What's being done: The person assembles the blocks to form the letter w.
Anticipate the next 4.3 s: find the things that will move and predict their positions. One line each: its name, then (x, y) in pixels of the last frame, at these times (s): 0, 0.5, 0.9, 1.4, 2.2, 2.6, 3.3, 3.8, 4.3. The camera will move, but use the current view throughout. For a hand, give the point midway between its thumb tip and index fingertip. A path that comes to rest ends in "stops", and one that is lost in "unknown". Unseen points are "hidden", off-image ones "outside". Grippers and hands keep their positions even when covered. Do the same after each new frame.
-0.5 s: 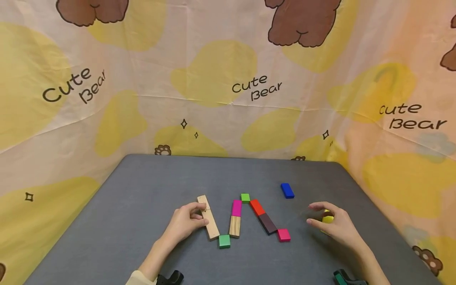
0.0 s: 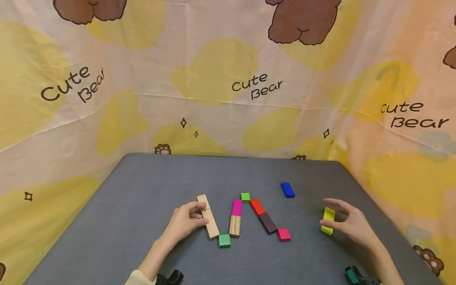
yellow rectangular block: (328, 221) (328, 221) (328, 221) (328, 221) (328, 221) (328, 220) (320, 220) (309, 217) (296, 213)
right hand: (321, 211) (327, 217) (328, 218) (326, 220) (325, 220) (324, 220) (318, 218) (307, 215) (293, 213)

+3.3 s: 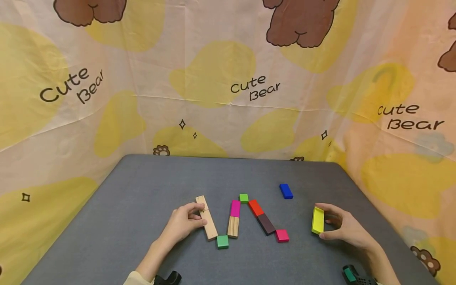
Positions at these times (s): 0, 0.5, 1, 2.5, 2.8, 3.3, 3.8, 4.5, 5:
yellow rectangular block: (318, 221) (307, 218) (294, 214) (290, 218) stops
right hand: (316, 219) (305, 216) (291, 214) (287, 218) (286, 219) (286, 219) (286, 219) (292, 210) (302, 203)

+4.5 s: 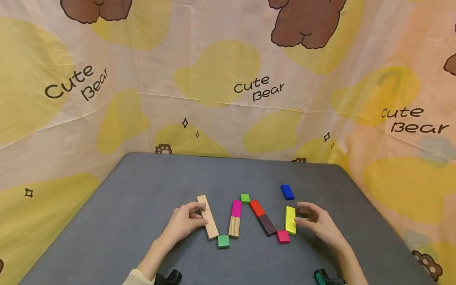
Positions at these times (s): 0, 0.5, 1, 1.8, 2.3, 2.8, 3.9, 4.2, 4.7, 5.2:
right hand: (294, 212) (304, 204) (301, 191) (289, 190) stops

